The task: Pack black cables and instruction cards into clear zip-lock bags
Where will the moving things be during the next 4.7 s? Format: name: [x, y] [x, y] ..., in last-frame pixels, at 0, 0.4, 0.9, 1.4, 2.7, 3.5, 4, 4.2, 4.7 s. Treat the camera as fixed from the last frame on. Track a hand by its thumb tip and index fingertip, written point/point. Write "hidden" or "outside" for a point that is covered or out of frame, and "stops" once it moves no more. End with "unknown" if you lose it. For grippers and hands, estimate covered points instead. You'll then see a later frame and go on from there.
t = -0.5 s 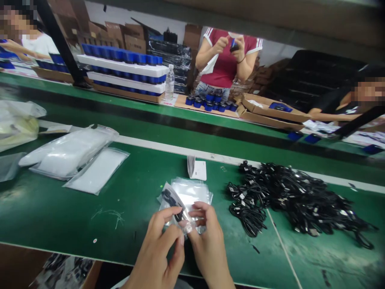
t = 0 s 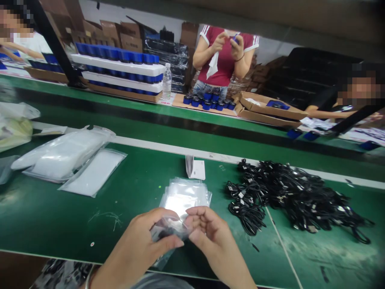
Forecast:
clear zip-lock bag with instruction card: [168, 234] [170, 241] [173, 241] [180, 245] [171, 248] [170, 259] hidden hidden hidden
coiled black cable: [170, 234] [169, 243] [173, 244] [175, 259] [172, 251] [168, 262] hidden hidden hidden
clear zip-lock bag: hidden hidden hidden hidden hidden hidden [180, 211] [178, 211] [183, 224]
left hand: [181, 236]/[178, 226] [169, 218]/[172, 220] [164, 216]/[163, 224] [173, 223]/[176, 234] [165, 229]/[165, 243] [171, 236]/[171, 247] unknown
right hand: [184, 230]/[184, 219] [190, 221]/[190, 233] [191, 220]/[192, 232] [176, 232]/[178, 237] [188, 235]/[185, 244] [177, 242]/[174, 252] [179, 224]/[175, 216] [184, 222]/[177, 225] [188, 229]/[194, 212]

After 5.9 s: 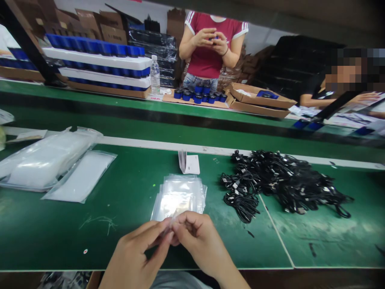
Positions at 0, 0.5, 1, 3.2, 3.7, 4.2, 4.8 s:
clear zip-lock bag: [170, 229] [156, 216] [153, 218] [159, 223] [157, 215] [161, 210] [160, 207]
left hand: [169, 235]/[175, 224] [171, 223]/[167, 240] [171, 222]/[169, 235] [164, 235]/[167, 242] [166, 230]/[166, 243] [165, 218]/[162, 232] [164, 213]/[162, 224]
right hand: [170, 223]/[167, 234] [176, 239]/[164, 219] [176, 229]/[165, 210] unknown

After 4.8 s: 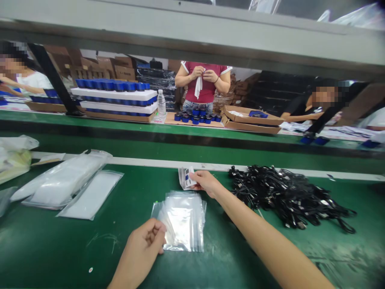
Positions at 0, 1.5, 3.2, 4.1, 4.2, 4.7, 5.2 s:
clear zip-lock bag: [163, 222] [165, 208] hidden [165, 221] [164, 222] [168, 214] [170, 218]
folded instruction card: [189, 177] [180, 227] hidden [161, 217] [160, 217] [166, 207] [168, 213]
coiled black cable: hidden hidden [234, 211] [187, 239] [190, 233] [184, 235] [187, 231]
left hand: [167, 227]/[164, 239] [173, 232]/[175, 239] unknown
right hand: [190, 173]/[189, 177] [183, 240]/[177, 247] [239, 216]/[228, 204] [192, 238]/[191, 233] [189, 237]/[186, 235] [183, 227]/[182, 244] [185, 232]/[183, 244]

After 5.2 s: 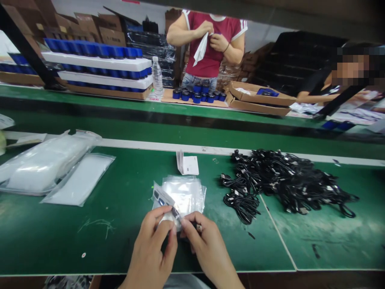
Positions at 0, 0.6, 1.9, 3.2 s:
clear zip-lock bag: [166, 206] [167, 209] [182, 234] [177, 239]
folded instruction card: [164, 201] [164, 203] [181, 238] [177, 239]
coiled black cable: [183, 219] [169, 209] [182, 238] [177, 249]
left hand: [169, 229]/[174, 228] [172, 237]/[179, 239] [164, 218]/[168, 222] [172, 219]/[178, 224]
right hand: [181, 221]/[180, 231] [188, 222]/[184, 227] [190, 221]/[189, 232] [182, 220]/[179, 232]

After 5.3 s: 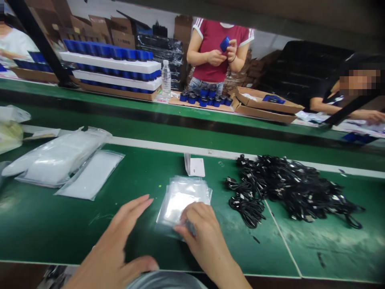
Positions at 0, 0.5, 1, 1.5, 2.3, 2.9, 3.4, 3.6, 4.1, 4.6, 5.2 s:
clear zip-lock bag: [179, 210] [181, 218] [179, 223] [176, 226] [167, 218] [167, 221] [178, 230] [177, 229] [169, 216] [163, 217] [170, 217]
left hand: [148, 254]/[144, 217] [163, 218]/[157, 204] [177, 232]/[183, 224] [178, 221]/[180, 228] [186, 224]/[181, 236] [185, 223]/[183, 233] [182, 229]/[186, 229] [181, 230]/[185, 228] [179, 224]/[174, 240] [175, 224]/[174, 239] [168, 220]/[167, 234]
right hand: [178, 227]/[180, 227] [184, 226]/[195, 232] [181, 217]/[180, 230] [183, 220]/[179, 231] [183, 237]/[170, 231] [186, 231]/[176, 236] [183, 224]/[179, 236] [182, 224]/[177, 235] [187, 231]/[181, 230] [194, 221]/[190, 229] [192, 164]/[195, 163]

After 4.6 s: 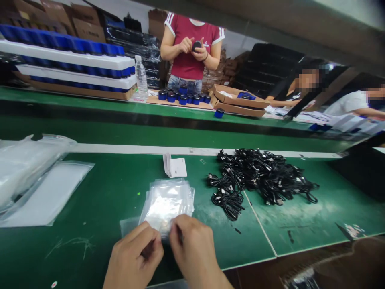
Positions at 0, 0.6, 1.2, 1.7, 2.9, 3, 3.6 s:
clear zip-lock bag: [141, 230] [151, 228] [151, 225] [144, 203] [148, 217] [145, 223] [146, 224]
folded instruction card: hidden [176, 166] [173, 165] [149, 241] [155, 223] [149, 223] [141, 222]
left hand: [156, 235]/[155, 252] [148, 231]/[147, 247] [150, 231]/[146, 249] [138, 210]/[141, 220] [156, 241]/[158, 252] [156, 244]/[159, 254] [162, 228]/[162, 238]
right hand: [177, 227]/[173, 237] [172, 167]/[175, 165] [170, 157]/[173, 166] [158, 234]/[153, 246] [167, 243]/[163, 263] [172, 233]/[169, 233] [221, 185]/[212, 167]

